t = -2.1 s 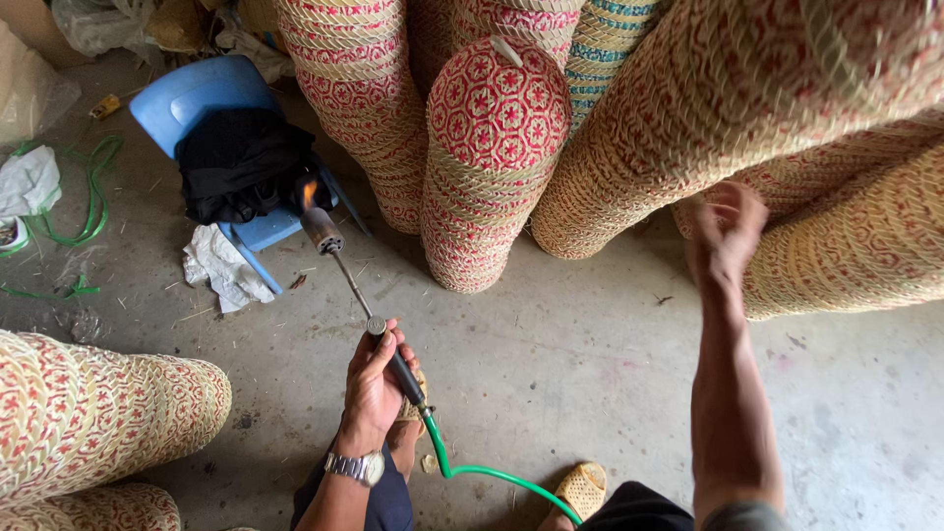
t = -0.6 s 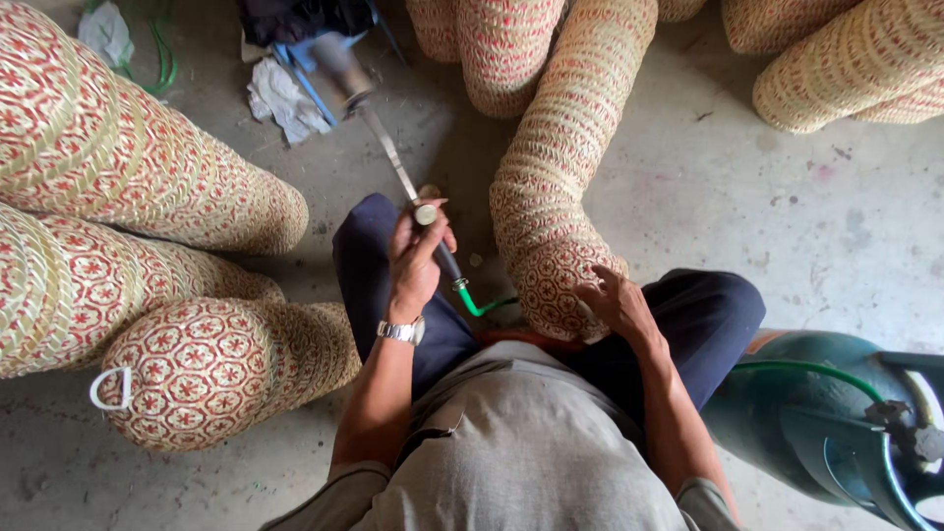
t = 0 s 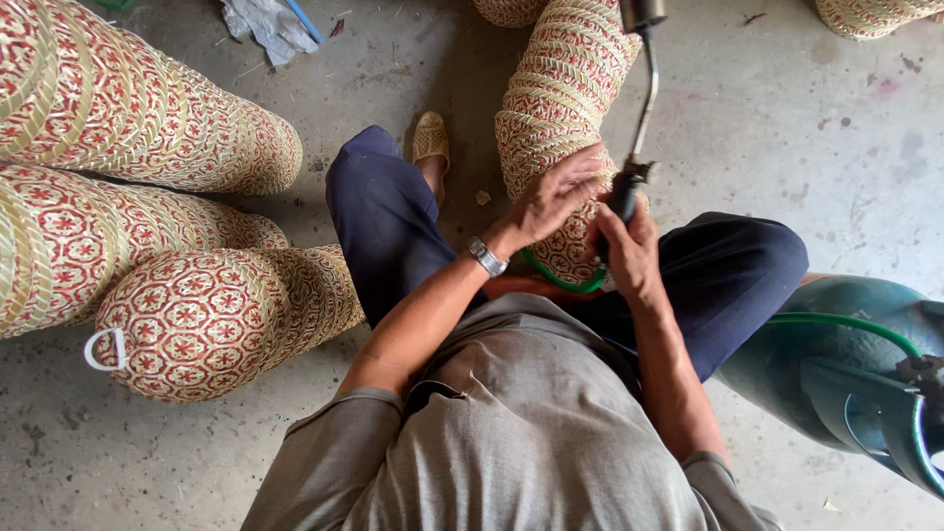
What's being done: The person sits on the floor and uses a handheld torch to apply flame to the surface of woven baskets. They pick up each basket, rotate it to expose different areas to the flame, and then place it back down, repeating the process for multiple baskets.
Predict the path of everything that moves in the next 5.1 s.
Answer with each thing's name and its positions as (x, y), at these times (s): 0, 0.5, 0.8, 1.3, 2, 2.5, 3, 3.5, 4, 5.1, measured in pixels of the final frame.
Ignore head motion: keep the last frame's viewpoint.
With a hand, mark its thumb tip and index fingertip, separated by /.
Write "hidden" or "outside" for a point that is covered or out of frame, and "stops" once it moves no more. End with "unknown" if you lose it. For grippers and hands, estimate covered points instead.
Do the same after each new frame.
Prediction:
gas torch with green hose: (636, 148) (704, 154) (728, 134) (914, 50) (726, 110) (617, 127) (603, 136) (598, 140) (581, 154) (624, 95)
long stack of woven baskets: (563, 118) (590, 36) outside (588, 2) stops
red patterned woven basket with loop: hidden hidden hidden (516, 149) (466, 85) (409, 64) (372, 30) (355, 6) (360, 2) (396, 33)
short stack of woven baskets: hidden hidden hidden (611, 215) (513, 223) stops
left hand: (591, 185)/(595, 149) (537, 142)/(546, 105) (533, 149)/(539, 107) (535, 192)/(516, 178) (421, 93)/(429, 105) (302, 53)/(314, 66) (262, 56)/(286, 25) (277, 57)/(309, 26) (290, 64)/(319, 36) (296, 35)/(317, 66)
right hand: (599, 215)/(597, 207) (679, 206)/(657, 199) (706, 194)/(676, 187) (863, 113)/(837, 118) (727, 169)/(712, 193) (650, 196)/(658, 228) (636, 206)/(645, 235) (632, 203)/(642, 231) (618, 207)/(627, 231) (657, 153)/(656, 189)

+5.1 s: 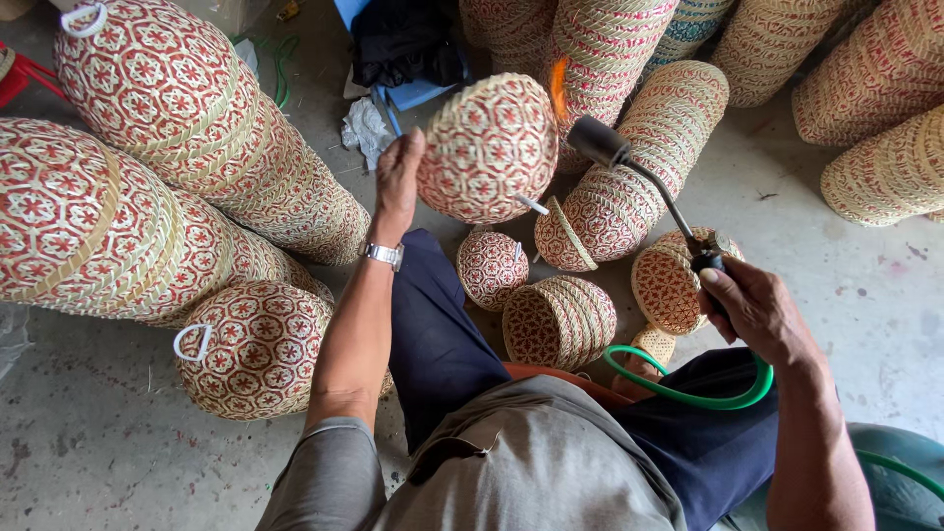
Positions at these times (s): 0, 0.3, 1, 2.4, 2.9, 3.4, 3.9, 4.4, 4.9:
gas torch with green hose: (679, 218) (642, 222) (653, 233) (662, 171) (691, 161) (701, 172) (684, 180) (583, 241) (609, 229)
red patterned woven basket with loop: (488, 149) (500, 147) (473, 133) (508, 140) (561, 165) (607, 256) (577, 246) (544, 190) (519, 190)
left hand: (412, 139)/(418, 163) (462, 160)/(472, 161) (417, 144)/(429, 131) (497, 228)/(501, 222) (572, 263)/(572, 249) (533, 200)/(515, 156) (509, 244)/(513, 244) (496, 230)/(499, 220) (481, 236)/(484, 227)
right hand: (708, 268)/(704, 299) (674, 268)/(680, 285) (684, 286)/(690, 317) (685, 229)/(686, 246) (646, 225)/(661, 231) (681, 243)/(702, 240) (683, 242)/(687, 248) (604, 293)/(612, 283) (619, 285)/(629, 279)

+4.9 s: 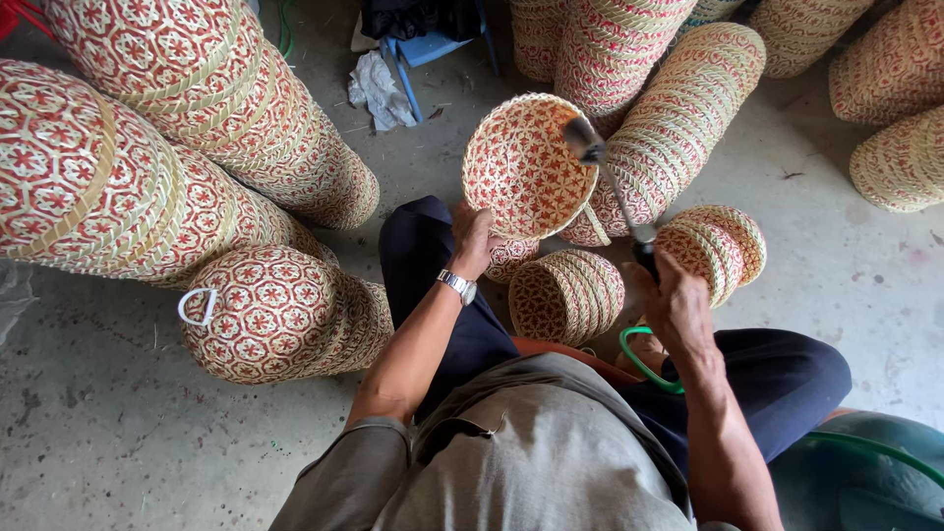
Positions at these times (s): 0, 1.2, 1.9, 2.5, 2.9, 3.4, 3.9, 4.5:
gas torch with green hose: (624, 209) (625, 224) (661, 214) (671, 208) (660, 217) (722, 190) (663, 216) (664, 211)
red patterned woven basket with loop: (531, 167) (484, 111) (500, 134) (484, 125) (483, 124) (482, 104) (480, 95) (517, 108)
left hand: (490, 213)/(493, 204) (462, 188)/(442, 173) (440, 152)/(440, 154) (421, 85)/(426, 72) (430, 63)/(436, 46) (415, 64)/(417, 52) (466, 40)/(474, 9) (491, 107)/(494, 86)
right hand: (630, 267)/(641, 262) (640, 290)/(638, 275) (681, 269)/(681, 275) (696, 265)/(697, 295) (696, 275)/(701, 305) (737, 270)/(725, 284) (698, 276)/(696, 299) (689, 264)/(689, 283)

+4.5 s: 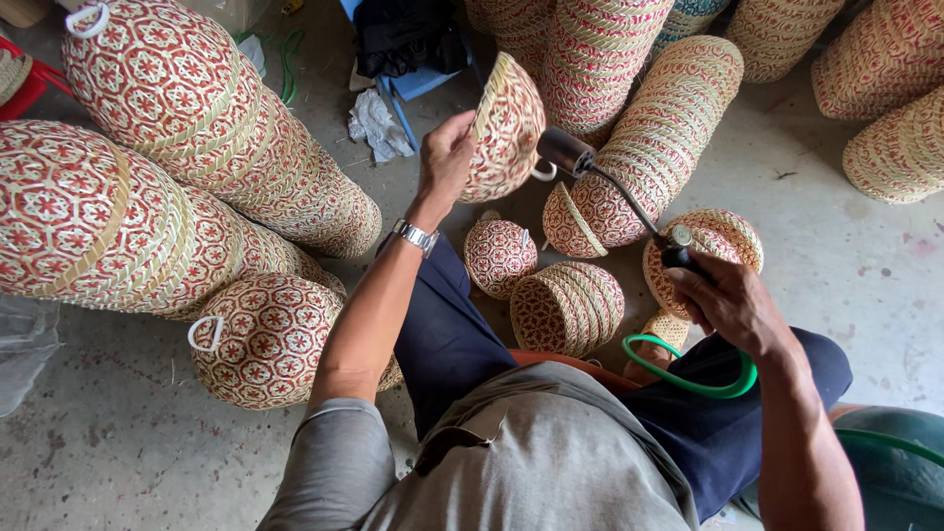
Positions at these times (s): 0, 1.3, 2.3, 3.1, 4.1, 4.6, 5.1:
gas torch with green hose: (646, 221) (727, 263) (737, 288) (751, 243) (652, 220) (686, 224) (646, 244)
red patterned woven basket with loop: (501, 128) (348, 191) (251, 338) (239, 348) stops
red patterned woven basket with loop: hidden hidden hidden (532, 323) (544, 264) (556, 217) (467, 167)
short stack of woven baskets: (568, 310) (568, 310) (568, 310) (568, 305) (594, 247) (609, 254) (625, 295)
left hand: (475, 130)/(477, 110) (237, 267)/(229, 231) (233, 336)/(158, 330) (545, 273)/(521, 274) (588, 273)/(570, 292) (554, 259)/(547, 270) (391, 137)/(396, 169)
right hand: (674, 271)/(676, 290) (720, 267)/(714, 273) (737, 279)/(731, 299) (744, 293)/(731, 292) (600, 268)/(656, 254) (646, 264)/(671, 264) (673, 294)/(679, 317)

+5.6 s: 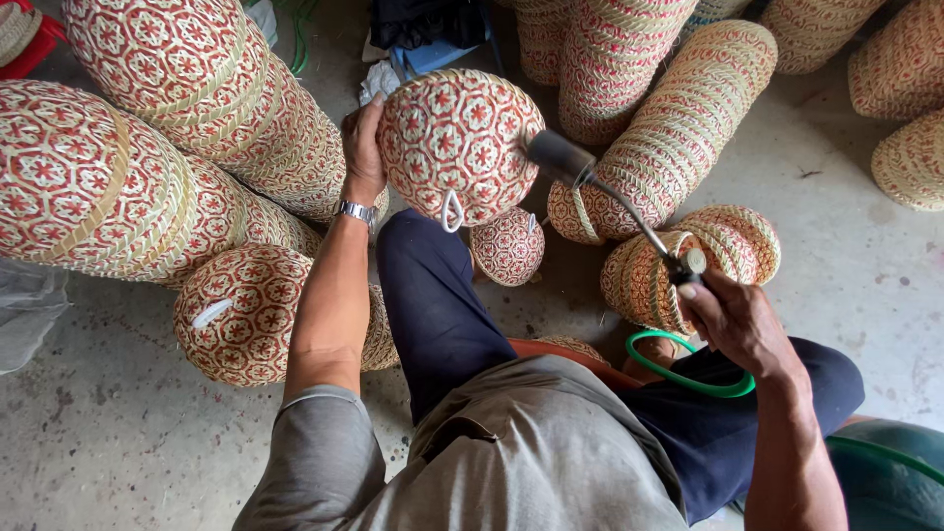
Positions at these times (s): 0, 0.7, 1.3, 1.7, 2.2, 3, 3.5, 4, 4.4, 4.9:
gas torch with green hose: (649, 232) (647, 234) (648, 236) (670, 222) (639, 227) (654, 228) (679, 211) (687, 194) (630, 172) (729, 154)
red patterned woven basket with loop: (462, 146) (456, 125) (470, 101) (485, 143) (513, 147) (493, 129) (492, 123) (503, 125) (546, 148) (604, 210)
left hand: (371, 101)/(392, 123) (368, 114)/(395, 96) (376, 114)/(398, 103) (412, 124)/(408, 150) (477, 161)/(489, 153) (432, 142)/(446, 129) (439, 148)/(451, 147) (500, 213)/(498, 213) (538, 240)/(541, 233) (617, 276)/(607, 226)
right hand: (686, 287)/(693, 313) (679, 291)/(683, 317) (677, 290)/(677, 320) (700, 268)/(705, 302) (675, 277)/(676, 281) (691, 278)/(697, 309) (714, 265)/(716, 301) (716, 248)/(715, 283) (657, 234)/(661, 247) (684, 221)/(702, 229)

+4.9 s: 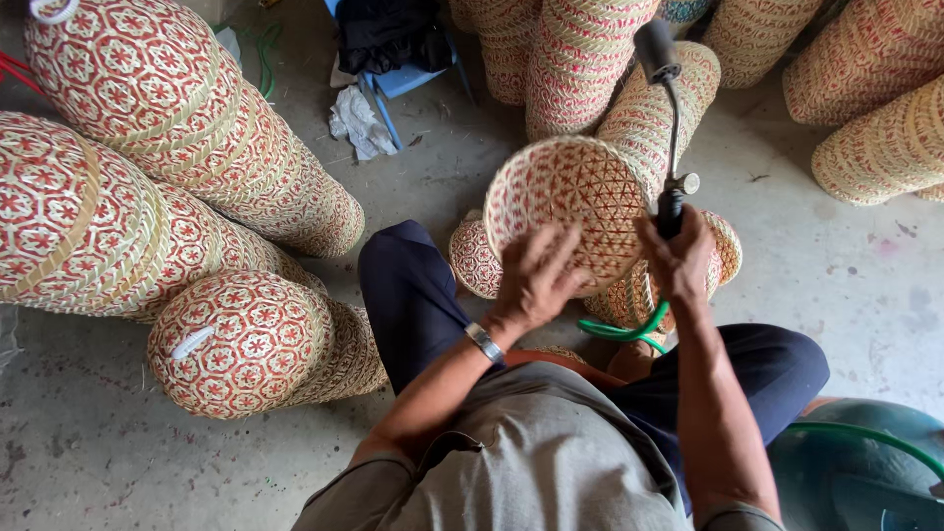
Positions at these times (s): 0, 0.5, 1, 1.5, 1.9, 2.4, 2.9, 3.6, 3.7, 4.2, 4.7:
gas torch with green hose: (673, 155) (643, 174) (564, 248) (574, 233) (569, 251) (599, 214) (592, 218) (600, 207) (598, 230) (643, 237) (644, 222)
red patterned woven basket with loop: (568, 215) (564, 268) (511, 172) (475, 146) (450, 142) (469, 161) (482, 150) (505, 178) (504, 173) (463, 171) (458, 189)
left hand: (585, 274)/(569, 227) (500, 246)/(493, 251) (470, 226)/(465, 209) (452, 217)/(435, 199) (441, 217)/(419, 203) (447, 225)/(436, 211) (453, 212)/(439, 191) (442, 177)/(438, 191) (445, 178)/(443, 186) (408, 144)/(410, 134) (418, 144)/(426, 141)
right hand: (641, 219)/(659, 226) (644, 231)/(659, 226) (602, 293)/(602, 289) (597, 279)/(604, 281) (607, 305)/(609, 308) (623, 268)/(624, 267) (622, 276)/(619, 281) (629, 256)/(636, 261) (623, 270)/(632, 270) (674, 276)/(678, 310) (688, 261)/(692, 296)

